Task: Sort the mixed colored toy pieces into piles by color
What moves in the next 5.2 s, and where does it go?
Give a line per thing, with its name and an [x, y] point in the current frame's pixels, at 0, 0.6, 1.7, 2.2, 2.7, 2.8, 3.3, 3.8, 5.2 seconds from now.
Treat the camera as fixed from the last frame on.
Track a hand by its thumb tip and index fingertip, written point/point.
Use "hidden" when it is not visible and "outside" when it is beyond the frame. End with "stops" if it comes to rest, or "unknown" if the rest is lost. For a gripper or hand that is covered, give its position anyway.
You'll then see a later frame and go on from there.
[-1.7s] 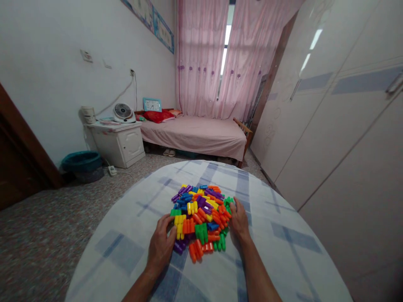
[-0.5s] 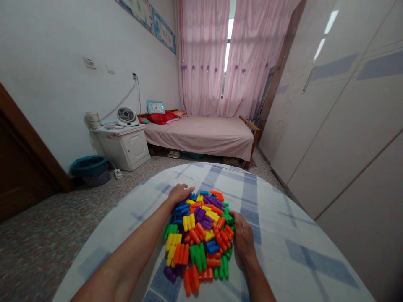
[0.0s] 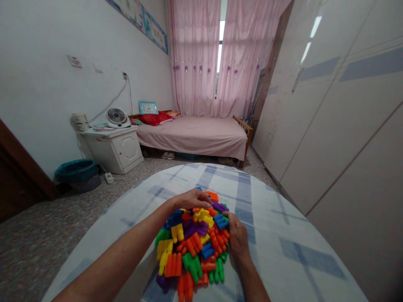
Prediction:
pile of mixed colored toy pieces: [194, 243] [197, 250] [202, 241] [201, 255] [198, 244] [198, 242] [203, 242] [198, 238] [202, 237]
left hand: [210, 205]/[211, 206] [221, 206]/[219, 204] [184, 217]/[183, 207] [180, 215]/[184, 207] outside/[193, 281] outside/[215, 288] [209, 226]/[208, 215] [173, 203]/[176, 202] [201, 270]/[191, 230]
right hand: [231, 216]/[222, 216] [237, 214]/[233, 209] [229, 218]/[225, 214] [192, 217]/[190, 210] [244, 250]/[247, 237] [234, 250]/[236, 235] [238, 253]/[235, 238] [236, 252]/[235, 237] [241, 254]/[237, 240]

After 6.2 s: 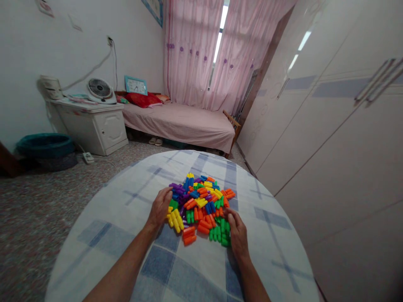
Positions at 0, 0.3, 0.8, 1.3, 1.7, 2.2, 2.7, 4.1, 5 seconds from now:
left hand: [170, 193]/[174, 189] [168, 191]/[173, 188] [161, 192]/[167, 192] [175, 204]/[175, 199] [175, 213]/[177, 203] [178, 220]/[179, 209] [175, 218]/[178, 207] [176, 220]/[181, 214] [176, 220]/[181, 215]

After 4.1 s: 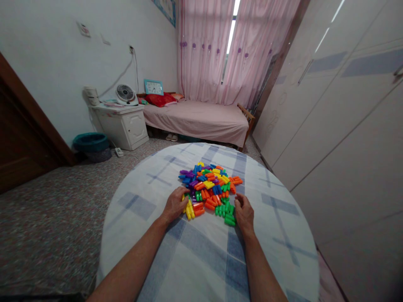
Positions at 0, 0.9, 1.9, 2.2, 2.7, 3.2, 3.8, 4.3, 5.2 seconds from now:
pair of purple toy pieces: [186, 174] [186, 174] [191, 174] [189, 175] [170, 174] [159, 179] stops
purple toy piece: hidden hidden hidden hidden hidden hidden [190, 189] [189, 188] [153, 182]
left hand: [187, 197]/[191, 193] [187, 197]/[191, 194] [190, 179]/[191, 172] [189, 181]/[191, 177] [171, 169]/[173, 173] [166, 181]/[159, 172] [178, 188]/[180, 183] [191, 191]/[190, 185] [173, 182]/[173, 175]

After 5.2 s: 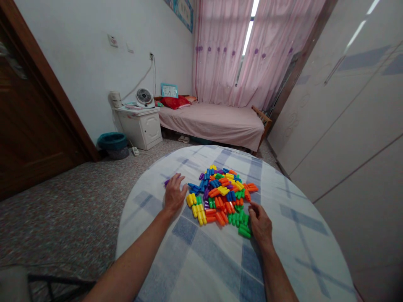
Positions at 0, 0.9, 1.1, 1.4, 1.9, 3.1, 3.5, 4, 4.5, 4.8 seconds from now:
purple toy piece: hidden [207, 194] [206, 194] [206, 193] [186, 176] [171, 178] stops
blue toy piece: hidden hidden hidden hidden [197, 190] [197, 190] [197, 190] [198, 188] [223, 184] [228, 207]
left hand: [185, 185]/[186, 178] [209, 198]/[209, 192] [208, 197]/[209, 193] [205, 194]/[206, 193] [184, 178]/[184, 177] [191, 191]/[195, 184] [191, 192]/[195, 188] [193, 191]/[194, 188] [218, 186]/[221, 183] [211, 194]/[210, 183]

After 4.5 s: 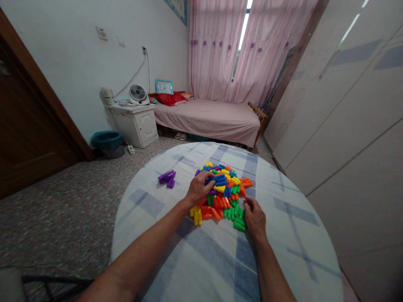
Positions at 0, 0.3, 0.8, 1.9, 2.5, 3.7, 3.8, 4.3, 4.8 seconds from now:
blue toy piece: [218, 180] [221, 203] stops
purple toy piece: hidden hidden [198, 172] [198, 172] [198, 170] [175, 175] [177, 174] [181, 172] [180, 171]
left hand: [213, 182]/[216, 179] [206, 190]/[205, 179] [202, 217]/[199, 193] [197, 175]/[198, 170] [199, 173]/[197, 166] [178, 179]/[174, 170] [180, 177]/[177, 169] [182, 174]/[182, 168] [202, 182]/[203, 180]

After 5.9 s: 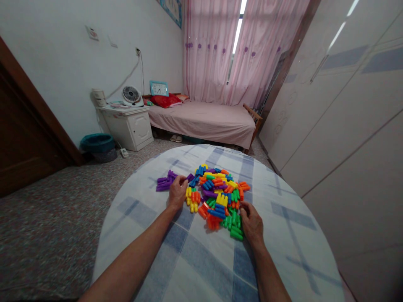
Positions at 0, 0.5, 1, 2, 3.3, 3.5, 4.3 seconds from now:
purple toy piece: [188, 178] [163, 182] [164, 188] stops
orange toy piece: hidden hidden hidden [240, 194] [263, 185] stops
left hand: [185, 180]/[186, 179] [164, 181]/[166, 180] [185, 186]/[187, 183] [194, 179]/[196, 180] stops
right hand: [243, 209]/[240, 203] [243, 209]/[240, 203] [243, 210]/[240, 204] [245, 208]/[243, 203] [261, 187]/[261, 182] [260, 189]/[260, 182] [246, 191]/[242, 183]

